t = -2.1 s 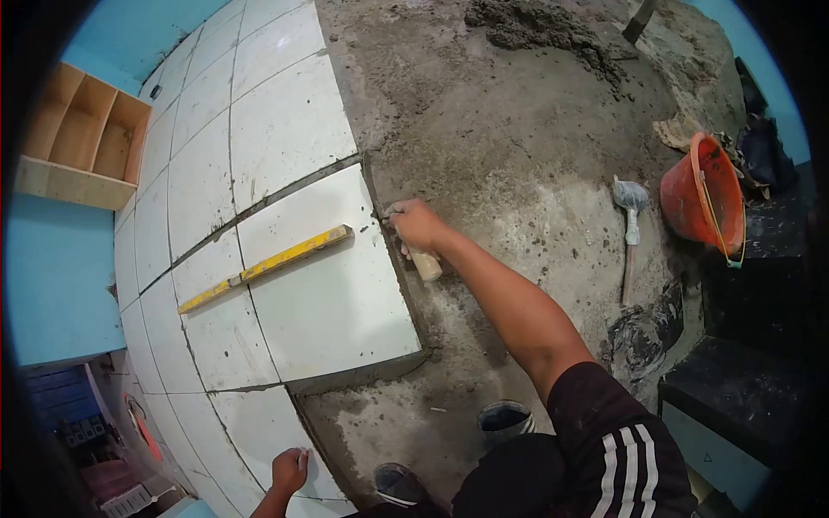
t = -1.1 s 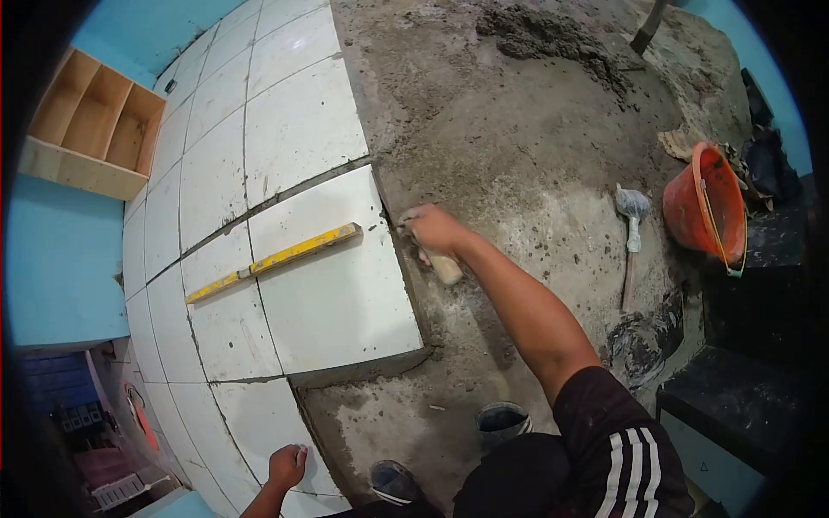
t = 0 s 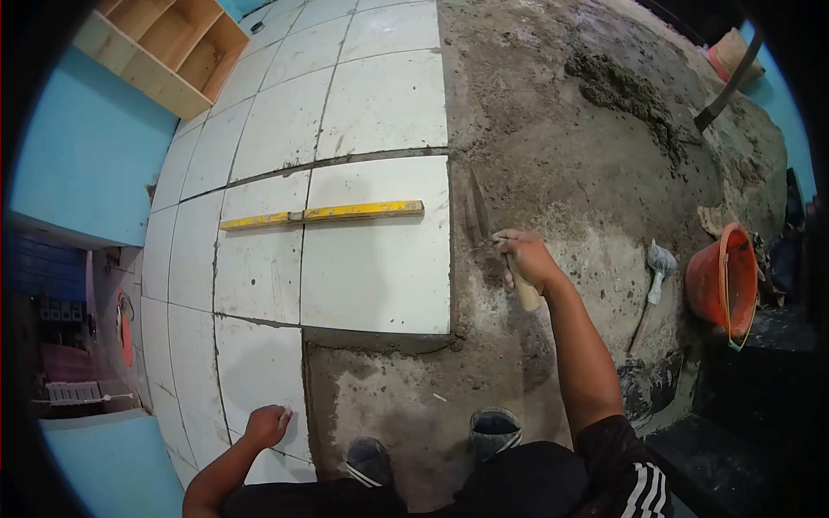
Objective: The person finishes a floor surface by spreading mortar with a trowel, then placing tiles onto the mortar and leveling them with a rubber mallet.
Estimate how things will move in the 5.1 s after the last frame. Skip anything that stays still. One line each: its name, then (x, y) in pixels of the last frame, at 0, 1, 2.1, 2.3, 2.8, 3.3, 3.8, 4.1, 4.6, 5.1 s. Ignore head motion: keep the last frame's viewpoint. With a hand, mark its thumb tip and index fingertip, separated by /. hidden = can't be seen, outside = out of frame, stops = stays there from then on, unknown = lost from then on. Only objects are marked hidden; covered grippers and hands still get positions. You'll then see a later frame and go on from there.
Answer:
trowel with wooden handle: (497, 242) (504, 270) (549, 290) (522, 329) (463, 344) (467, 326) (472, 291) (473, 246) (476, 220) (466, 233)
right hand: (503, 241)/(494, 239) (509, 274)/(502, 277) (554, 286)/(547, 286) (526, 327)/(521, 330) (462, 341)/(458, 344) (467, 318)/(462, 327) (468, 282)/(462, 290) (472, 240)/(464, 242) (471, 212)/(464, 219) (466, 223)/(460, 232)

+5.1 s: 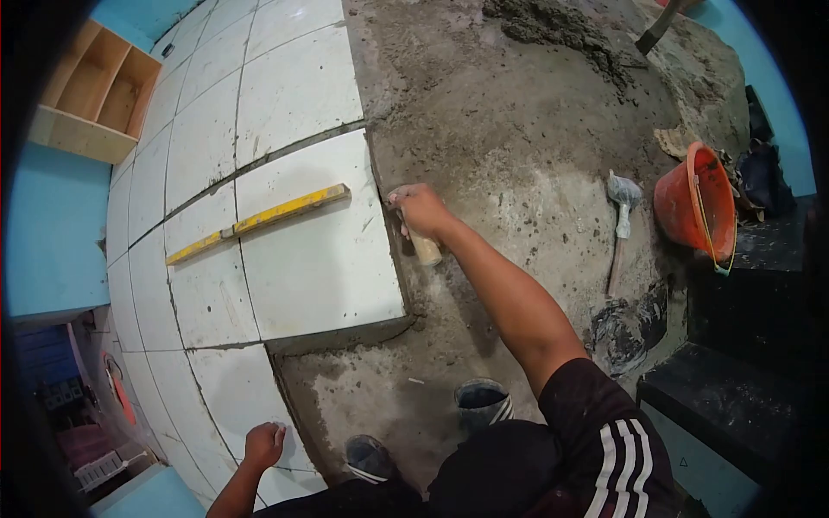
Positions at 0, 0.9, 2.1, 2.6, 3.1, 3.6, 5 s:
trowel with wooden handle: (398, 206) (445, 319) (423, 322) (455, 355) (467, 255) (514, 258) (432, 285)
right hand: (394, 196)/(391, 206) (443, 318)/(438, 324) (423, 319)/(420, 324) (462, 360)/(466, 355) (465, 254)/(469, 261) (518, 254)/(510, 258) (426, 275)/(424, 283)

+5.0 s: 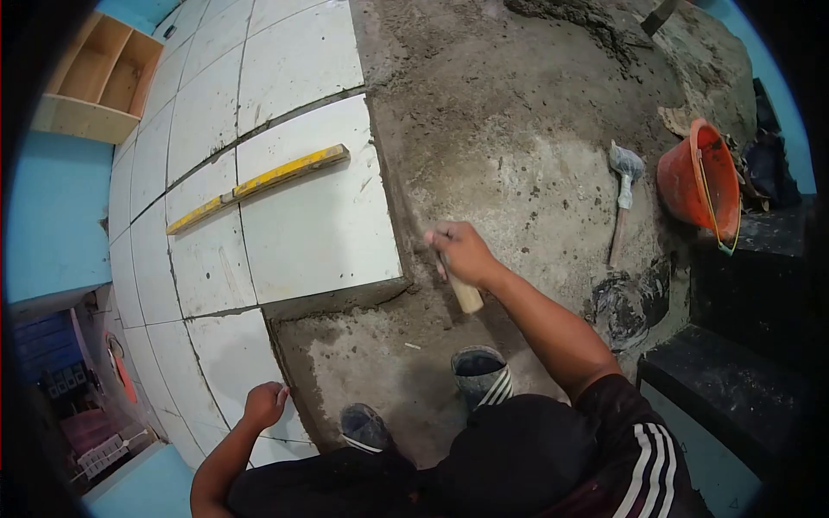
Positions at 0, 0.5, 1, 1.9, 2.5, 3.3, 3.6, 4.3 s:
trowel with wooden handle: (429, 243) (417, 199) (429, 146) (405, 178) (400, 181) (408, 144) (394, 165) (425, 201)
right hand: (423, 233)/(421, 241) (407, 189)/(404, 195) (421, 135)/(421, 141) (397, 167)/(394, 174) (395, 169)/(393, 177) (400, 136)/(398, 146) (387, 155)/(388, 166) (418, 194)/(417, 204)

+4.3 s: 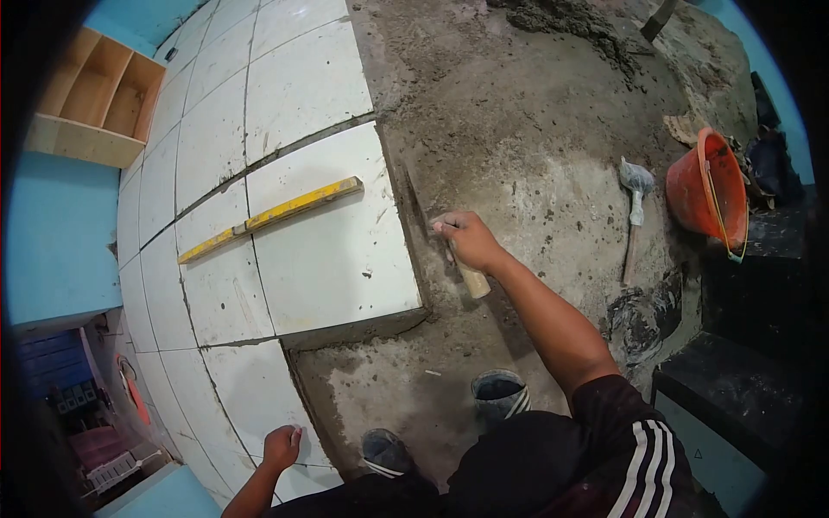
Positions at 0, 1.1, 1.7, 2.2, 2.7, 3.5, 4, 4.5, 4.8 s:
trowel with wooden handle: (442, 232) (441, 251) (421, 224) (436, 195) (408, 183) (428, 248) (432, 254) (435, 289) (438, 292)
right hand: (434, 225)/(434, 234) (429, 240)/(430, 253) (409, 215)/(408, 226) (426, 189)/(425, 200) (396, 173)/(395, 183) (417, 239)/(417, 250) (420, 245)/(421, 256) (426, 282)/(427, 292) (427, 285)/(428, 294)

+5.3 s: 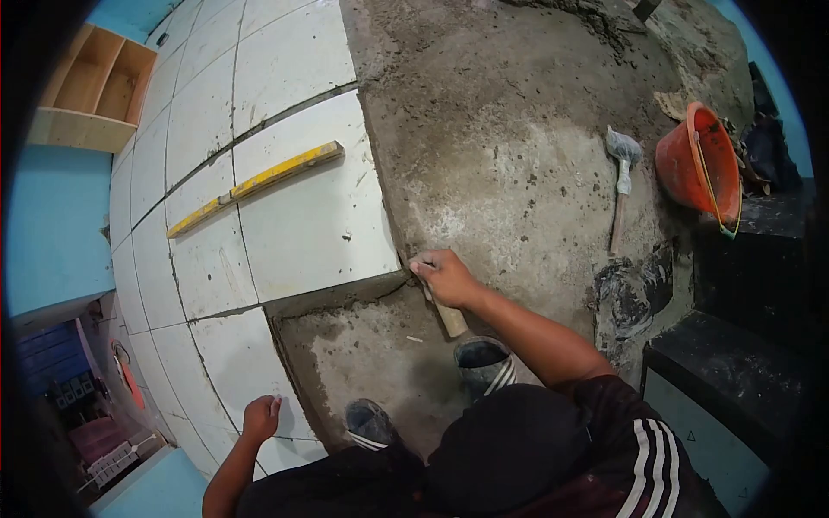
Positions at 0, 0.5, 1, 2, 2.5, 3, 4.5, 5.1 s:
trowel with wooden handle: (424, 273) (440, 286) (426, 291) (541, 217) (414, 273) (445, 276) (410, 234) (397, 190)
right hand: (413, 266)/(416, 275) (429, 280)/(430, 288) (416, 286)/(419, 293) (534, 216)/(529, 218) (416, 273)/(416, 277) (441, 269)/(440, 269) (401, 226)/(400, 235) (388, 178)/(386, 189)

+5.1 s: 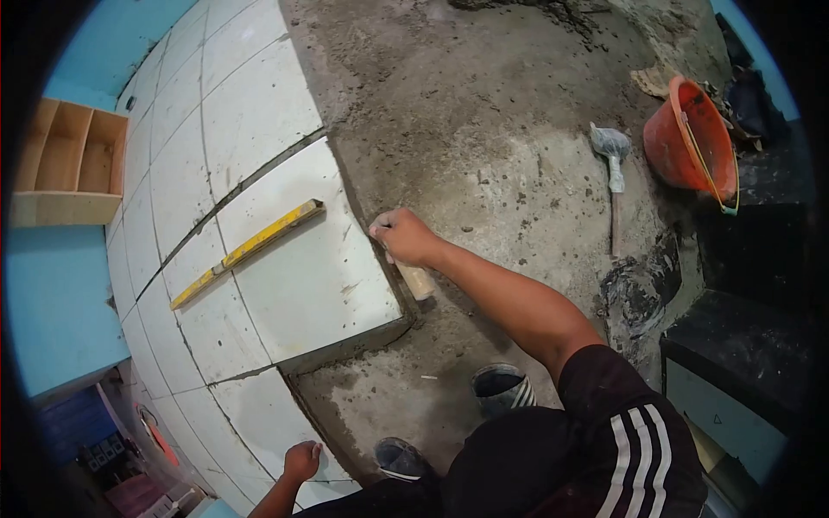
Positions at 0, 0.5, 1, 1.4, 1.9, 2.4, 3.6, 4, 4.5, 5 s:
trowel with wooden handle: (383, 241) (377, 210) (373, 189) (390, 206) (421, 155) (407, 141) (453, 227) (427, 317) (436, 323) (414, 304)
right hand: (372, 231)/(373, 241) (364, 201)/(366, 211) (361, 178)/(360, 187) (385, 207)/(391, 217) (410, 160)/(413, 164) (396, 132)/(398, 138) (448, 226)/(450, 239) (422, 321)/(426, 326) (420, 319)/(427, 329) (401, 299)/(407, 309)

